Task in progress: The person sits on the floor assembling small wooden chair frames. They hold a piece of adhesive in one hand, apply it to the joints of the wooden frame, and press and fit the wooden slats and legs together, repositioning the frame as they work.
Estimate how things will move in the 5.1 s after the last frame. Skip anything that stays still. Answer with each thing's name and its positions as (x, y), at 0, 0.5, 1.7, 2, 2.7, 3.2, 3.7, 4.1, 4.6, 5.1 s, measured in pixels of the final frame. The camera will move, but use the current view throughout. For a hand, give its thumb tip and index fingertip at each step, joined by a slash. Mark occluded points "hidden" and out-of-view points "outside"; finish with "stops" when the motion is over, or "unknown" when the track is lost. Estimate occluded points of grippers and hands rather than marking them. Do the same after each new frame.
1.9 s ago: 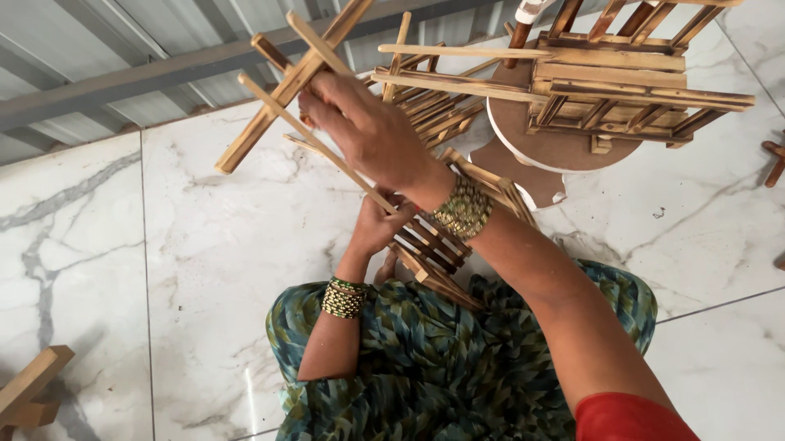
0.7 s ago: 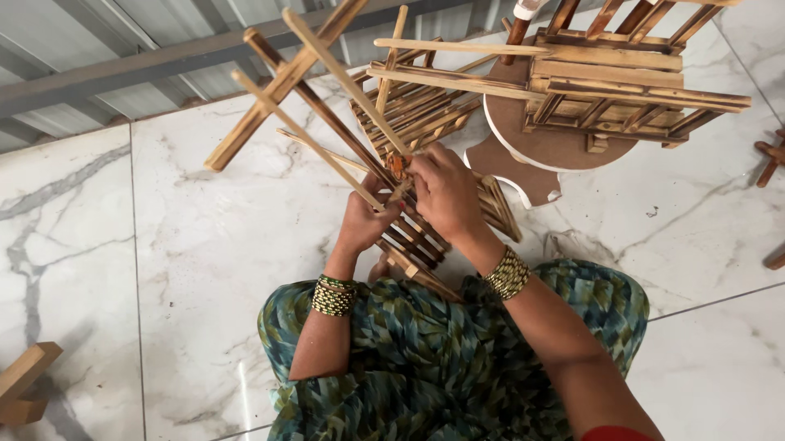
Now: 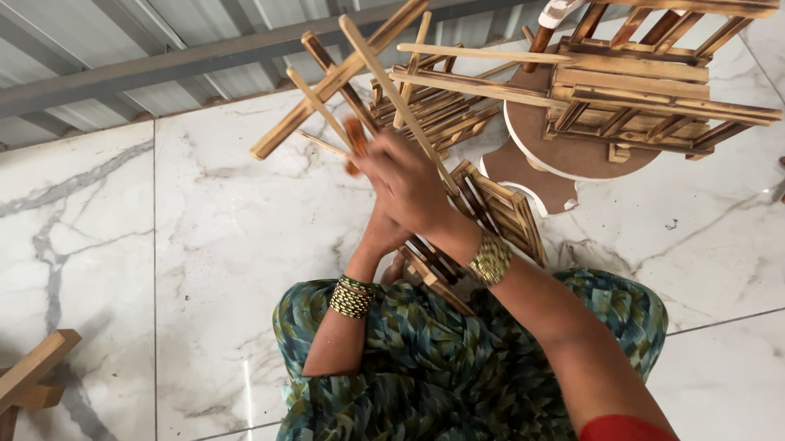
slatted wooden frame with long poles and crossbar: (427, 202) (435, 206) (433, 186) (424, 176) (430, 169) (437, 158) (435, 175) (437, 175) (427, 177) (397, 160)
small orange rag: (356, 141) (408, 5) (412, 124) (431, 164) (443, 208) (419, 213) (443, 182) (432, 164) (442, 173) (480, 203)
left hand: (426, 215)/(423, 189) (432, 215)/(426, 186) (425, 203)/(425, 176) (396, 159)/(399, 142) (386, 159)/(401, 132) (396, 146)/(413, 147) (396, 155)/(418, 149) (399, 164)/(421, 158) (386, 160)/(403, 139) (330, 156)/(361, 140)
right hand: (356, 165)/(353, 163) (429, 24)/(400, 11) (411, 166)/(408, 157) (442, 187)/(435, 168) (454, 215)/(444, 206) (427, 211)/(416, 205) (463, 184)/(455, 169) (441, 188)/(434, 169) (455, 167)/(447, 159) (493, 208)/(484, 198)

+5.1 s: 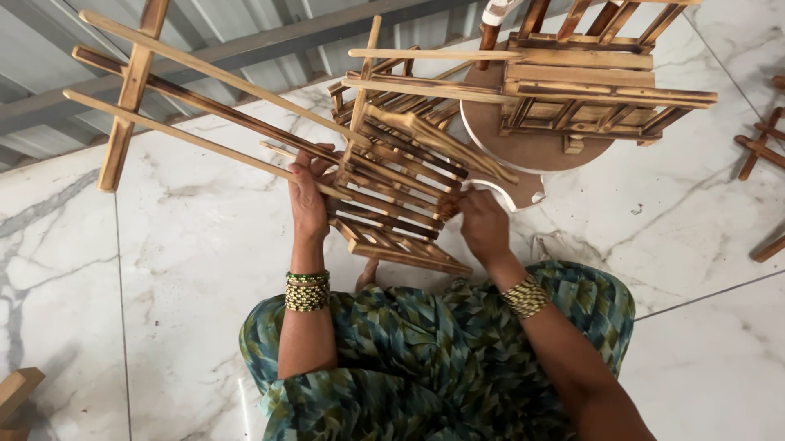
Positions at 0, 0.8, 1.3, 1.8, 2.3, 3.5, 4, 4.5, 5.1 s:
slatted wooden frame with long poles and crossbar: (362, 165) (382, 165) (389, 177) (405, 206) (405, 202) (418, 203) (410, 198) (421, 202) (424, 204)
small orange rag: (450, 202) (445, 218) (423, 194) (393, 160) (388, 205) (441, 100) (430, 182) (421, 32) (527, 51)
left hand: (291, 167)/(325, 147) (328, 167)/(344, 146) (365, 173)/(371, 169) (405, 194)/(394, 181) (394, 202)/(392, 188) (403, 202)/(399, 183) (398, 192)/(393, 166) (407, 202)/(402, 185) (406, 203)/(407, 181)
right hand: (462, 206)/(453, 197) (448, 226)/(443, 221) (379, 190)/(371, 178) (414, 148)/(393, 133) (395, 193)/(389, 184) (445, 107)/(454, 104) (437, 184)/(438, 181) (424, 53)/(422, 51) (547, 48)/(526, 32)

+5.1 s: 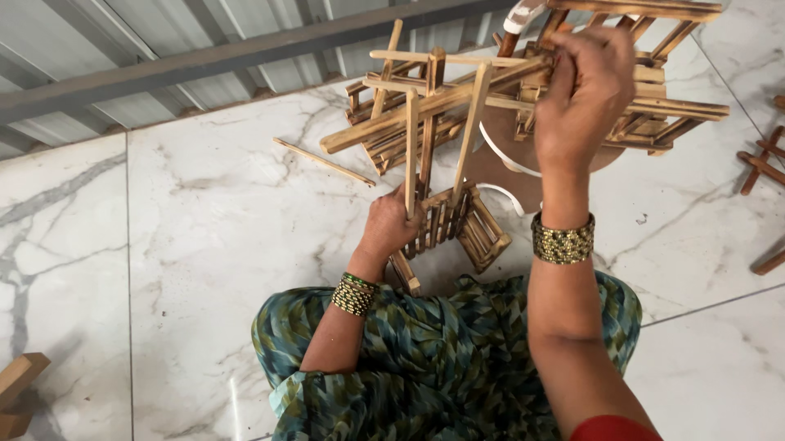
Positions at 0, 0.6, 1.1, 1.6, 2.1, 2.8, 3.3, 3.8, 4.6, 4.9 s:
small orange rag: (547, 59) (471, 59) (422, 110) (420, 141) (433, 104) (449, 128) (480, 123) (469, 83) (421, 108) (419, 147)
right hand: (567, 56)/(548, 40) (498, 74)/(486, 58) (447, 115)/(431, 99) (421, 144)/(417, 136) (422, 123)/(413, 114) (464, 149)/(453, 124) (481, 142)/(475, 130) (482, 105)/(479, 102) (430, 127)/(424, 117) (415, 180)/(409, 172)

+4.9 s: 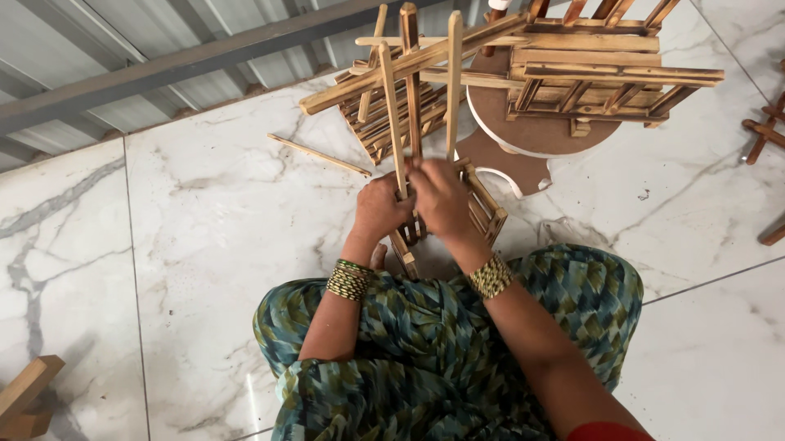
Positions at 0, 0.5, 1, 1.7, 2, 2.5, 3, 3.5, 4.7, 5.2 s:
slatted wooden frame with long poles and crossbar: (423, 190) (434, 185) (437, 182) (451, 177) (445, 176) (417, 170) stops
small orange rag: (409, 133) (411, 179) (394, 186) (431, 180) (447, 177) (474, 173) (461, 149) (469, 190) (472, 166) (465, 167)
left hand: (416, 194)/(407, 178) (382, 171)/(407, 173) (377, 172)/(406, 173) (403, 168)/(402, 160) (416, 181)/(411, 168) (385, 176)/(385, 168) (389, 173)/(390, 165) (389, 171)/(389, 161) (384, 174)/(386, 160) (383, 177)/(395, 177)
right hand: (409, 168)/(402, 160) (425, 189)/(420, 180) (406, 203)/(395, 191) (433, 202)/(417, 197) (433, 184)/(430, 174) (476, 179)/(473, 161) (464, 143)/(454, 140) (479, 186)/(468, 186) (468, 159)/(464, 152) (475, 163)/(472, 155)

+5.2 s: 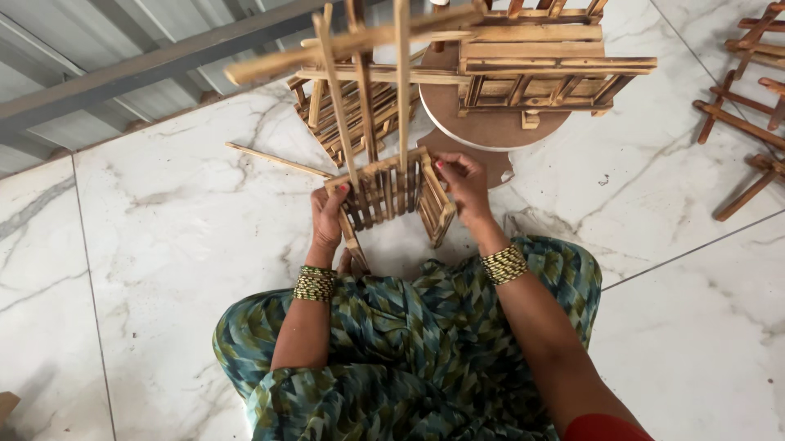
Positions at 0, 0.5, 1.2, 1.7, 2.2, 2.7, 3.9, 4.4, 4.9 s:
slatted wooden frame with long poles and crossbar: (380, 172) (365, 159) (380, 153) (361, 119) (374, 127) (382, 123) (335, 112) (326, 113) (328, 133)
small orange rag: (429, 164) (421, 165) (388, 151) (397, 188) (364, 202) hidden (443, 188) (467, 163) (454, 167)
left hand: (347, 179)/(359, 179) (318, 173)/(344, 166) (334, 160)/(355, 162) (299, 134)/(322, 130) (309, 138)/(346, 131) (318, 137)/(345, 130) (260, 138)/(303, 119) (256, 149)/(297, 130) (259, 160)/(299, 143)
right hand: (439, 159)/(436, 151) (442, 166)/(433, 160) (409, 175)/(394, 147) (387, 206)/(377, 199) (379, 211)/(368, 206) (363, 188)/(360, 189) (448, 189)/(439, 179) (470, 165)/(470, 157) (470, 166)/(476, 151)

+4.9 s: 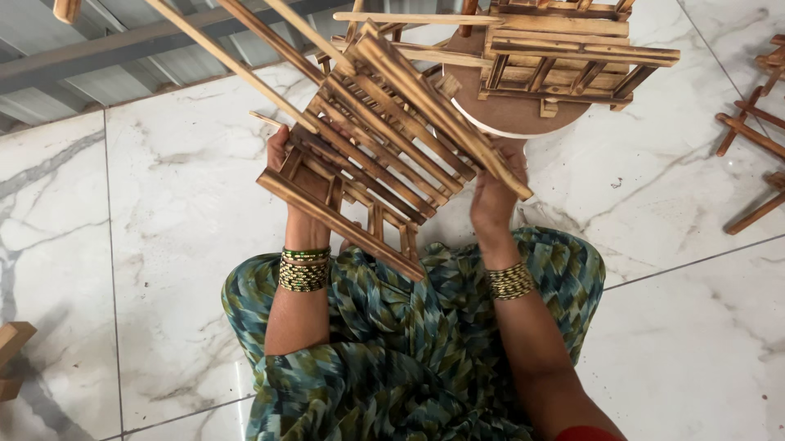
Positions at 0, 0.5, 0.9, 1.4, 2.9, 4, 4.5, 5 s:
slatted wooden frame with long poles and crossbar: (350, 108) (362, 138) (329, 138) (352, 159) (385, 172) (393, 172) (394, 181) (398, 176)
small orange rag: (469, 153) (451, 151) (467, 163) (462, 168) (418, 192) (412, 189) (384, 59) (397, 41)
left hand: (282, 127)/(321, 114) (304, 143)/(325, 137) (257, 144)/(288, 127) (281, 152)/(301, 142) (357, 151)/(372, 154) (366, 152)/(378, 171) (366, 151)/(377, 160) (383, 141)/(388, 154)
right hand: (484, 155)/(492, 142) (460, 149)/(455, 139) (479, 163)/(474, 154) (462, 154)/(453, 148) (408, 183)/(414, 172) (425, 197)/(409, 187) (400, 67)/(389, 52) (442, 43)/(421, 41)

